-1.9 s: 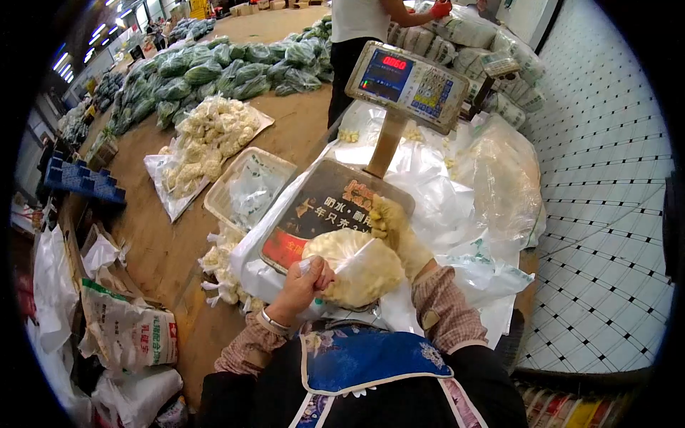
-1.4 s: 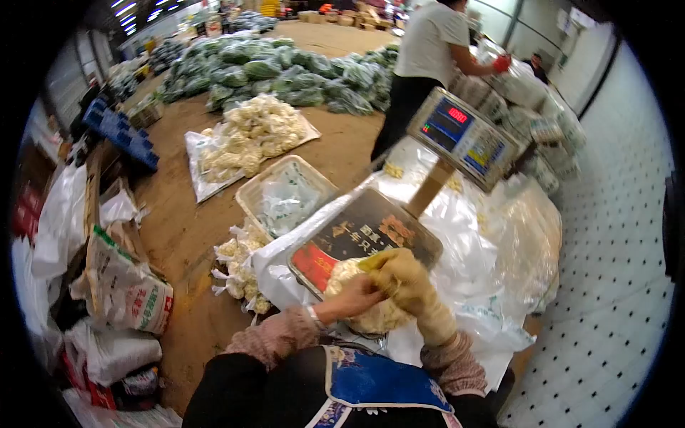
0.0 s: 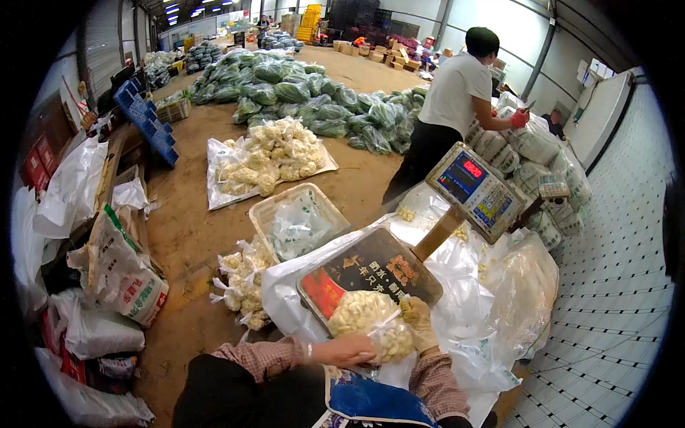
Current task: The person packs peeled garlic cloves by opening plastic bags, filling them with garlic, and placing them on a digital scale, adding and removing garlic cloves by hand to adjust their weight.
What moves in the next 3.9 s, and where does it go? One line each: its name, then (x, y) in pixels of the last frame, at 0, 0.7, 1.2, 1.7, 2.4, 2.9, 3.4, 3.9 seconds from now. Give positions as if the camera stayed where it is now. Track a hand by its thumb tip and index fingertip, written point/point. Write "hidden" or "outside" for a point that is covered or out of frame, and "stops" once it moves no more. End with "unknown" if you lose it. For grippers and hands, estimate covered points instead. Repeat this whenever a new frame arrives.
clear plastic bag of peeled garlic: (370, 325) (352, 320) (214, 349) (206, 276) hidden hidden hidden hidden
thin clear plastic bag: hidden hidden hidden hidden hidden hidden (414, 368) (416, 292)
left hand: (373, 361)/(369, 359) (286, 276)/(297, 286) (203, 344)/(204, 350) (187, 250)/(187, 259) (281, 238)/(288, 240) (314, 290)/(320, 291) (319, 307)/(325, 306) (385, 323)/(390, 330)
right hand: (400, 299)/(403, 304) (432, 319)/(428, 317) (387, 316)/(384, 318) (386, 310)/(385, 317) (397, 348)/(398, 354) (423, 352)/(436, 341) (458, 327)/(459, 324) (428, 319)/(433, 309)

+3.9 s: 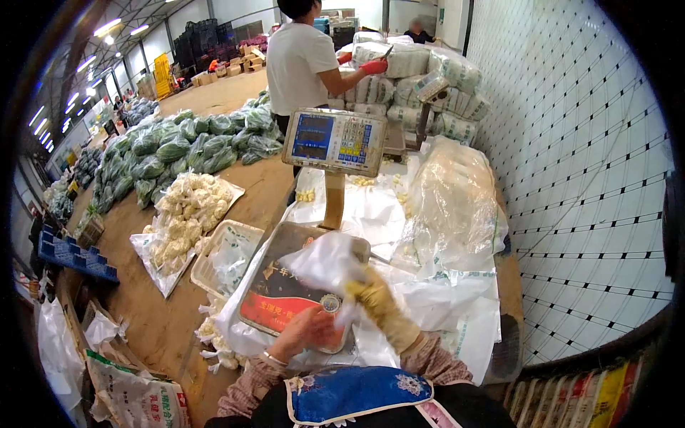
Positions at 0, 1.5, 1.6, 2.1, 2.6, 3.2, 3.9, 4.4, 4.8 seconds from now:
thin clear plastic bag: (324, 265) (329, 303) (327, 307) (322, 306) (302, 308) (319, 309) (315, 308) (316, 314) (294, 314)
left hand: (314, 308)/(328, 311) (274, 318)/(271, 318) (266, 319)/(261, 311) (262, 317)/(265, 301) (215, 303)/(226, 291) (272, 322)/(264, 305) (263, 314)/(258, 303) (271, 312)/(279, 327) (221, 306)/(225, 289)
right hand: (348, 283)/(350, 271) (393, 272)/(398, 281) (393, 275)/(397, 281) (384, 266)/(384, 257) (379, 285)/(368, 275) (364, 301)/(371, 275) (370, 292)/(366, 287) (353, 293)/(348, 292) (354, 290)/(351, 289)

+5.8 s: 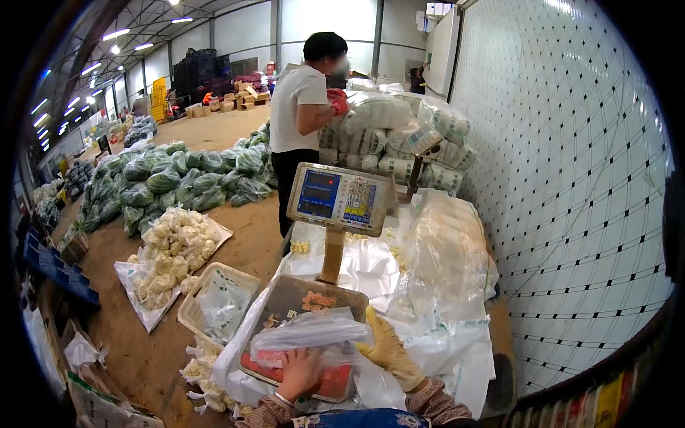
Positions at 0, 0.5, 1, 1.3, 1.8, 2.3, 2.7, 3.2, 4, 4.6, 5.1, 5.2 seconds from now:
white garlic pouch with green print: (444, 338) (444, 338) (444, 338) (444, 338) (447, 337) (391, 345) (324, 362) (300, 326) (304, 298) (259, 288) (196, 264) (210, 278)
left hand: (322, 364)/(317, 351) (326, 384)/(324, 360) (312, 362)/(308, 350) (328, 372)/(328, 362) (373, 398)/(369, 368) (359, 386)/(376, 372) (269, 389)/(290, 385) (228, 353)/(231, 331) (227, 319)/(224, 290) (174, 298)/(190, 295) (164, 312)/(180, 307) (173, 314)/(190, 311)
right hand: (360, 335)/(367, 315) (313, 316)/(321, 295) (453, 325)/(458, 307) (476, 341)/(505, 313) (473, 320)/(473, 310) (420, 286)/(403, 270) (352, 291)/(351, 289) (362, 297)/(353, 292) (374, 288)/(369, 293) (383, 300)/(365, 305) (421, 341)/(406, 342) (423, 343)/(407, 345)

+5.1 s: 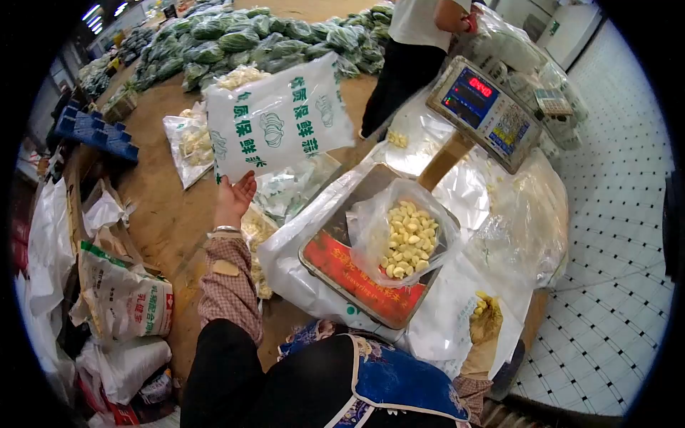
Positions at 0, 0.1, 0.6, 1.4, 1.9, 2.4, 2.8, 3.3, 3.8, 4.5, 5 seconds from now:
thin clear plastic bag: (402, 234) (402, 234) (402, 234) (401, 236) (392, 228) (381, 227) (387, 232) (394, 228) stops
white garlic pouch with green print: (278, 122) (287, 142) (291, 171) stops
left hand: (220, 173)/(242, 169) (229, 177)/(251, 176) (332, 199)/(325, 188) (351, 242)/(352, 231) (348, 208)/(347, 204) (329, 211)/(327, 206) (328, 231)/(317, 206) (403, 256)/(410, 245) (424, 239)/(423, 236) (454, 244)/(453, 221) (412, 234)/(417, 225)
right hand: (496, 299)/(482, 293) (497, 303)/(482, 296) (468, 278)/(466, 273) (434, 176)/(456, 155) (444, 219)/(441, 216) (392, 234)/(391, 216) (401, 236)/(408, 221) (462, 280)/(467, 264) (494, 331)/(496, 320) (494, 320)/(496, 308) (499, 329)/(502, 319)

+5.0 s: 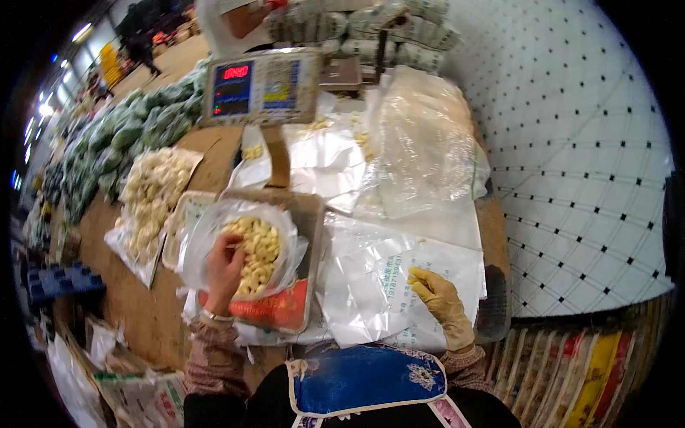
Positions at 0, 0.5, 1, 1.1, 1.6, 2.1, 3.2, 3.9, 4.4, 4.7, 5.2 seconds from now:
white garlic pouch with green print: hidden hidden hidden hidden (415, 113) (412, 126) (462, 119) (443, 293) (450, 307) (454, 305) (448, 320)
large clear plastic sack of garlic pouches: (425, 144) (427, 137) (428, 127) (427, 126) (414, 125) (418, 120) (416, 137) stops
left hand: (240, 249)/(240, 239) (252, 230)/(250, 207) (428, 186)/(439, 161) (455, 167)/(461, 147) (359, 123)/(358, 105) (375, 127)/(358, 112) (443, 146)/(379, 82) (424, 312)/(416, 268) (402, 289)/(402, 284) (417, 296)/(419, 291) (466, 298)/(463, 280)
right hand: (417, 285)/(418, 271) (416, 189)/(410, 186) (428, 128)/(423, 125) (428, 160)/(428, 148) (423, 118)/(425, 107) (380, 126)/(387, 124) (474, 130)/(475, 135) (493, 279)/(485, 279) (494, 295)/(508, 271) (471, 304)/(483, 281) (467, 323)/(471, 303)

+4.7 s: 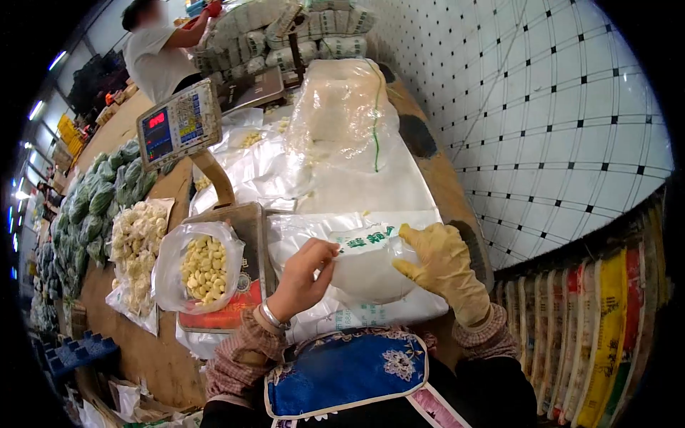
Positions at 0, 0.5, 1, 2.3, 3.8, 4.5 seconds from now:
white garlic pouch with green print: (371, 263) (381, 281) (370, 255) (377, 265) (272, 280) (192, 291)
left hand: (334, 263)/(332, 258) (403, 256)/(396, 239) (377, 189)/(370, 188) (366, 234)/(362, 228) (258, 269)/(279, 247) (205, 309)/(242, 286)
right hand: (401, 259)/(408, 232) (404, 281)/(401, 258) (390, 295)/(392, 285) (388, 319)/(386, 307) (203, 249)/(232, 229) (142, 246)/(137, 246)

